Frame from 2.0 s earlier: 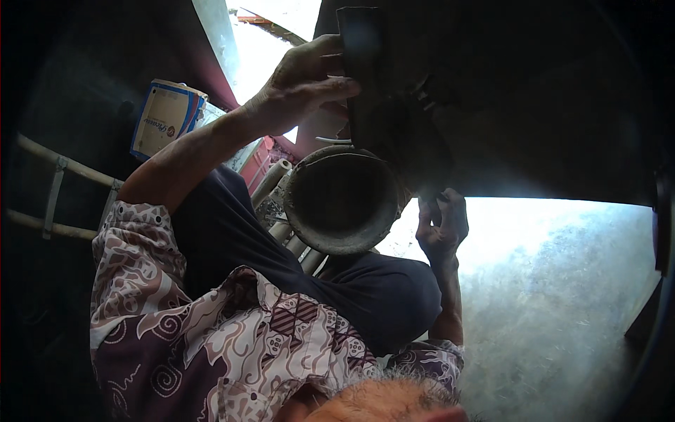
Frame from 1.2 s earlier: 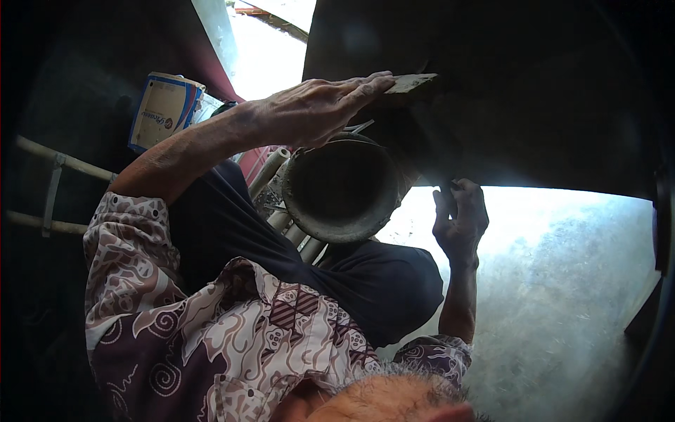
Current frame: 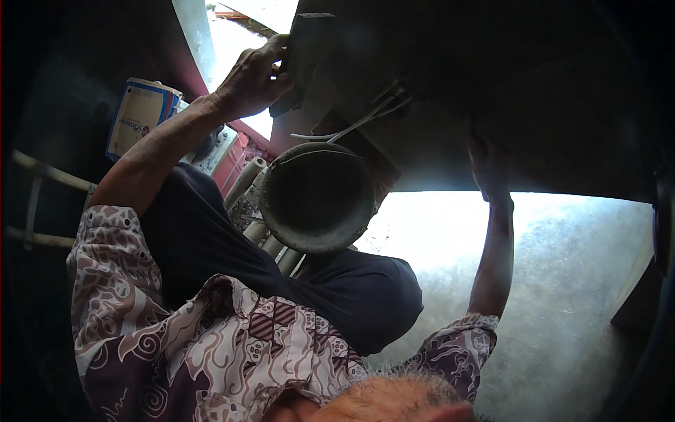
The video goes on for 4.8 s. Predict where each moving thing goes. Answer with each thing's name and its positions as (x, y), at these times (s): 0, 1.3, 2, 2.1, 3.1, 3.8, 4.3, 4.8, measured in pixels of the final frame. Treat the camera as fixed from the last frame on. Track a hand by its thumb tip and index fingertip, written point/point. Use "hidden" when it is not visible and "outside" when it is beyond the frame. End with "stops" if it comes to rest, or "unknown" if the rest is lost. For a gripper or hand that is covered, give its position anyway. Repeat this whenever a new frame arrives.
dark rectangular plastering float: (303, 61) (306, 56) (296, 66) (294, 66) (282, 64) (275, 68) (276, 67) (286, 71)
metal trowel with wooden handle: (466, 111) (505, 86) (452, 100) (453, 97) (370, 140) (361, 134) (380, 118) (406, 115)
left hand: (285, 70)/(296, 36) (292, 62)/(293, 34) (288, 62)/(287, 37) (284, 63)/(283, 38) (278, 62)/(277, 44) (272, 66)/(273, 50) (272, 64)/(274, 49) (282, 69)/(283, 50)
right hand: (472, 137)/(475, 130) (498, 109)/(507, 97) (449, 124)/(459, 111) (452, 121)/(462, 108) (388, 160)/(394, 148) (378, 148)/(382, 146) (396, 132)/(399, 130) (412, 121)/(414, 117)

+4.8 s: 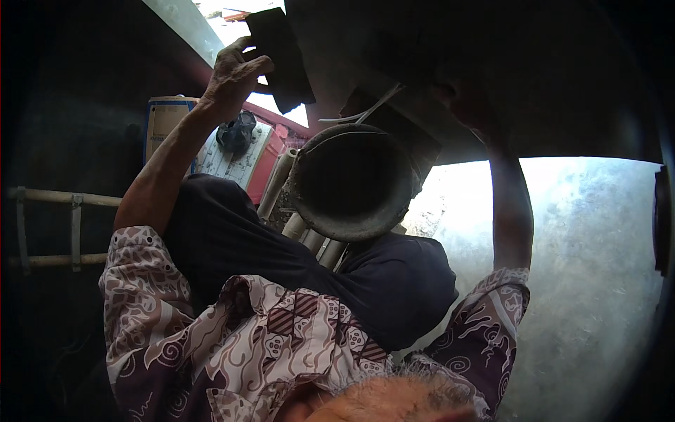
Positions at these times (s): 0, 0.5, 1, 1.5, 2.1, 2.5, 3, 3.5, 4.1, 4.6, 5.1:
dark rectangular plastering float: (282, 60) (328, 73) (359, 84) (356, 104) (327, 61) (331, 39) (351, 60) (347, 87) (311, 59) (318, 53) (311, 57)
metal trowel with wooden handle: (427, 79) (405, 33) (401, 64) (434, 118) (446, 122) (430, 133) (416, 105) (463, 116) (502, 83) (496, 83) (535, 120)
left hand: (275, 60)/(274, 41) (303, 54)/(310, 59) (322, 58)/(344, 53) (322, 78)/(352, 59) (298, 50)/(321, 28) (316, 37)/(314, 9) (344, 68)/(350, 30) (331, 99)/(341, 62) (302, 55)/(298, 32) (303, 50)/(300, 25) (297, 47)/(296, 22)
right hand: (435, 85)/(436, 79) (426, 90)/(433, 78) (418, 108)/(427, 100) (484, 141)/(463, 133) (470, 164)/(468, 163) (436, 168)/(448, 165) (421, 137)/(432, 135) (460, 138)/(469, 131) (503, 109)/(506, 100) (498, 110)/(500, 99) (535, 156)/(537, 148)

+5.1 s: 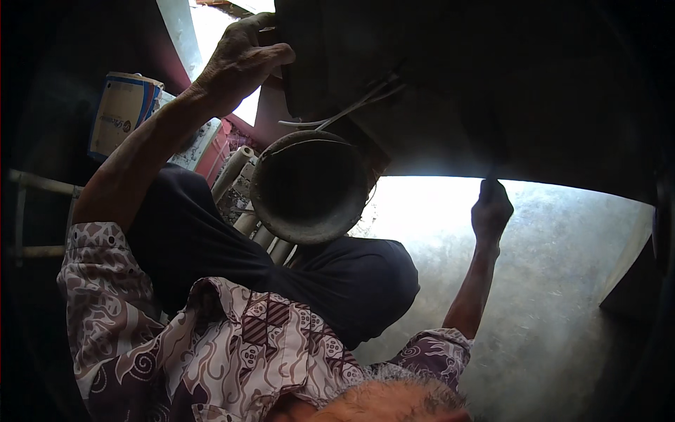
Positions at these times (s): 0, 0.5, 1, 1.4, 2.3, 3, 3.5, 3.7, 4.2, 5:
metal trowel with wooden handle: (488, 148) (503, 111) (481, 105) (461, 102) (517, 55) (335, 186) (454, 145) (447, 145) (459, 137) (483, 124)
left hand: (296, 48)/(297, 22) (300, 48)/(302, 23) (302, 52)/(309, 30) (290, 62)/(298, 41) (296, 61)/(302, 41) (290, 51)/(294, 31) (287, 47)/(290, 28) (298, 56)/(303, 38) (292, 55)/(297, 36) (289, 53)/(296, 32)
right hand: (484, 179)/(486, 172) (504, 133)/(523, 131) (490, 120)/(510, 121) (481, 121)/(500, 127) (522, 75)/(541, 87) (371, 196)/(369, 189) (441, 181)/(449, 176) (428, 176)/(437, 170) (439, 166)/(448, 162) (480, 154)/(481, 145)

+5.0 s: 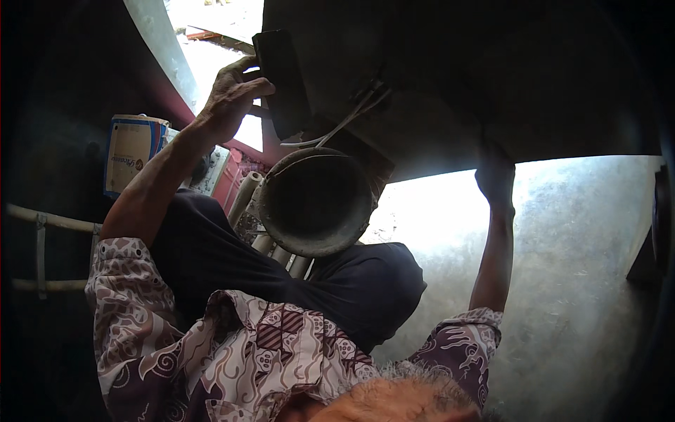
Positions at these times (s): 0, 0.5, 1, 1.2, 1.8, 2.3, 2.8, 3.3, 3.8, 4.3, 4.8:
dark rectangular plastering float: (284, 84) (293, 93) (297, 82) (305, 76) (305, 81) (385, 107) (529, 104) (576, 57) hidden (516, 13) (590, 29)
metal trowel with wooden handle: (475, 114) (493, 121) (364, 174) (332, 189) (345, 190) stops
left hand: (275, 80)/(280, 59) (278, 91)/(282, 73) (284, 83)/(293, 57) (284, 71)/(294, 41) (280, 75)/(290, 44) (357, 94)/(369, 68) (412, 31)/outside (321, 1)/outside outside outside (329, 3)/outside
right hand: (478, 146)/(478, 137) (493, 142)/(493, 131) (382, 198)/(382, 196) (355, 199)/(357, 202) (355, 183)/(367, 171) (425, 91)/(395, 79) (525, 109)/(560, 97) (559, 27)/(590, 26) unknown

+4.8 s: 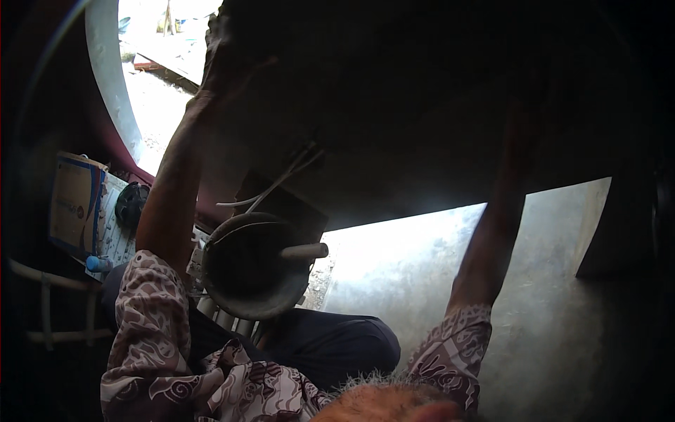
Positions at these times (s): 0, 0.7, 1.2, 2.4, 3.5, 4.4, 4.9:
dark rectangular plastering float: (530, 79) (523, 74) (449, 52) (393, 91) (443, 146) (380, 149) (410, 161)
left hand: (273, 61)/(234, 11) (278, 60)/(237, 7) (272, 55)/(234, 6) (265, 53)/(231, 8) (253, 37)/(221, 0) (263, 39)/outside (281, 44)/(225, 2)
right hand: (501, 70)/(522, 54) (483, 56)/(501, 36) (417, 56)/(433, 33) (374, 99)/(379, 75) (407, 142)/(416, 126) (362, 157)/(363, 138) (388, 165)/(379, 156)

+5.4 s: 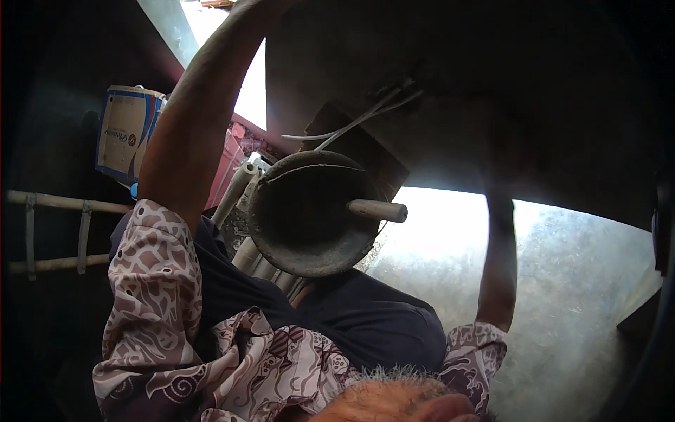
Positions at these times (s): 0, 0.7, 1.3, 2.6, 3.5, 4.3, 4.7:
dark rectangular plastering float: (508, 124) (518, 64) (472, 117) (476, 116) (481, 146) (450, 61) (511, 75)
right hand: (469, 132)/(467, 115) (467, 89)/(472, 62) (452, 124)/(457, 107) (465, 130)/(465, 110) (453, 144)/(452, 128) (428, 68)/(417, 44) (493, 75)/(500, 51)

